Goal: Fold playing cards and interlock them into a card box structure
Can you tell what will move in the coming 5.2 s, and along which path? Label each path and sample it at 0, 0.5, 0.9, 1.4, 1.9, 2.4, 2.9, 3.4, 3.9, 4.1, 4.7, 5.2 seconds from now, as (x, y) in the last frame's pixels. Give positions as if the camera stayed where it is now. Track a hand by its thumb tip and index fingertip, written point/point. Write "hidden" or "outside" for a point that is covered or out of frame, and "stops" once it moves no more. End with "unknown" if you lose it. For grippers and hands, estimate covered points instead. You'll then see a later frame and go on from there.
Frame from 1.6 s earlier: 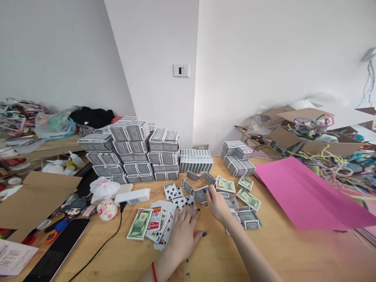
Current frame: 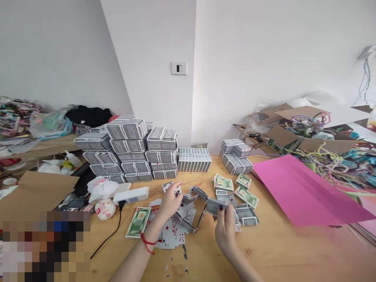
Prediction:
left hand: (179, 195)/(184, 183) (200, 194)/(204, 193) (186, 200)/(190, 193) (182, 199)/(186, 199) (180, 195)/(187, 193) (180, 198)/(189, 197) (184, 200)/(189, 197) (180, 197)/(185, 196) stops
right hand: (222, 208)/(218, 211) (219, 192)/(216, 193) unknown

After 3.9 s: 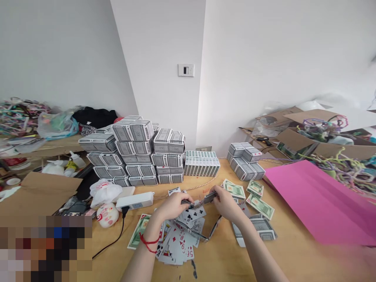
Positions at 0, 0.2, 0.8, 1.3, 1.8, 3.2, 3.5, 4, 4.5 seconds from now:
right hand: (219, 200)/(212, 198) (219, 201)/(211, 199) (219, 201)/(212, 199) (217, 203)/(208, 197) (209, 206)/(201, 201) (216, 198)/(215, 202) (216, 198)/(214, 200) (215, 200)/(214, 205) (212, 203)/(210, 206)

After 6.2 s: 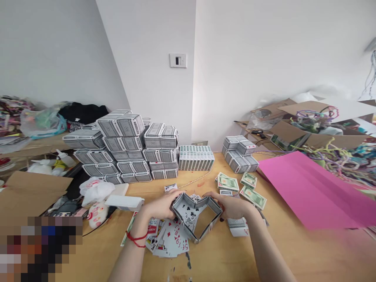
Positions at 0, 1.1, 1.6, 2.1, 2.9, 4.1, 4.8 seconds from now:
heart-shaped ring of interlocked cards: (196, 215) (198, 219) (198, 211) (197, 206) stops
white power strip with cord: (125, 203) (125, 203) (125, 203) (125, 203) (122, 193) (114, 194) (115, 190)
left hand: (173, 219)/(186, 193) (177, 224)/(193, 199) (177, 214)/(190, 191) (156, 200)/(160, 197) (147, 187)/(153, 184) (141, 188)/(144, 181) (136, 187)/(140, 186)
right hand: (225, 221)/(205, 198) (224, 220)/(208, 204) (224, 211)/(208, 191) (222, 209)/(209, 185) (220, 209)/(208, 185) stops

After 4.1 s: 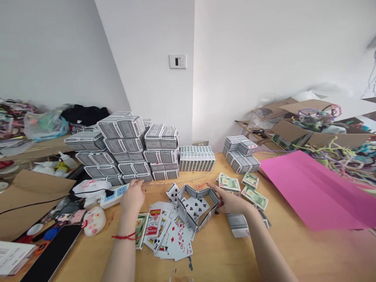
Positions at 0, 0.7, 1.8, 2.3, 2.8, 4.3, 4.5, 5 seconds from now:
heart-shaped ring of interlocked cards: (198, 206) (198, 206) (198, 206) (198, 206) (198, 206) (198, 200) stops
left hand: (143, 189)/(145, 182) (137, 188)/(142, 187) (163, 186)/(168, 182) (161, 177)/(165, 175) (156, 179)/(159, 177) (181, 194)/(189, 182) (182, 189)/(187, 181) (171, 194)/(175, 185)
right hand: (220, 212)/(209, 185) (220, 212)/(208, 186) (210, 159)/(210, 159) unknown

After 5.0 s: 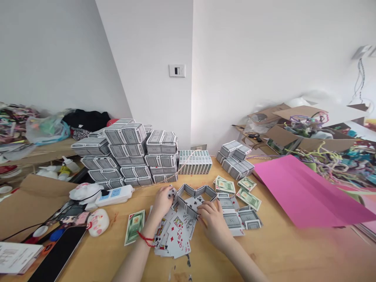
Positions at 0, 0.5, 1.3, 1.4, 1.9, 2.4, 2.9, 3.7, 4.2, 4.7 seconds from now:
heart-shaped ring of interlocked cards: (196, 199) (196, 196) (199, 190) stops
folded spade playing card: (172, 193) (159, 196) (199, 222) (203, 217) (212, 204) (211, 206) (206, 208) (206, 205) (205, 207) (200, 214)
folded spade playing card: hidden (172, 198) (172, 198) (172, 198) (172, 198) (172, 198) (179, 198) (179, 194) (183, 206) (194, 209)
left hand: (170, 196)/(174, 187) (157, 194)/(159, 191) (190, 214)/(195, 207) (191, 215)/(196, 213) (191, 231)/(197, 226) (194, 226)/(197, 212) (177, 202)/(179, 192) (172, 194)/(173, 196) (182, 209)/(184, 206) (192, 212)/(194, 207)
right hand: (201, 217)/(196, 216) (203, 214)/(198, 209) (201, 219)/(201, 221) (206, 215)/(205, 216) (215, 202)/(214, 204) (214, 205)/(212, 204) (213, 208)/(210, 205) (209, 209)/(210, 209) (207, 215)/(208, 213) (205, 213)/(204, 215)

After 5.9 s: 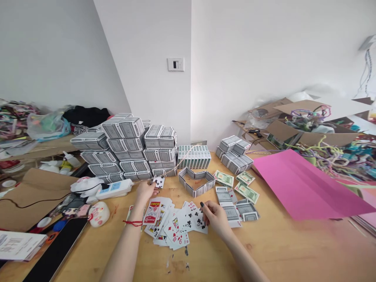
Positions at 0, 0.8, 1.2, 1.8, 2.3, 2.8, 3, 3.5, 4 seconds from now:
flat panel of interlocked cards: (236, 208) (236, 208) (236, 208) (236, 208) (236, 208) (228, 214) (223, 217) (198, 200) (194, 196)
folded spade playing card: (159, 182) (168, 186) stops
flat clubs playing card: (199, 220) (197, 216) (193, 210) (199, 210) (188, 208) (188, 208) (188, 208) hidden hidden
left hand: (155, 183)/(157, 186) (194, 227)/(197, 208) (190, 211)/(191, 209) (194, 210)/(196, 206) (216, 217)/(214, 200) (214, 206)/(213, 203) (217, 212)/(216, 220) (195, 202)/(197, 210) (193, 201)/(198, 208)
right hand: (202, 204)/(203, 213) (202, 221)/(202, 219) (203, 209)/(206, 215) (206, 203)/(207, 206) (248, 204)/(253, 208) (234, 210)/(232, 204) (229, 207)/(225, 200) (215, 199)/(209, 200) (211, 202)/(205, 210)

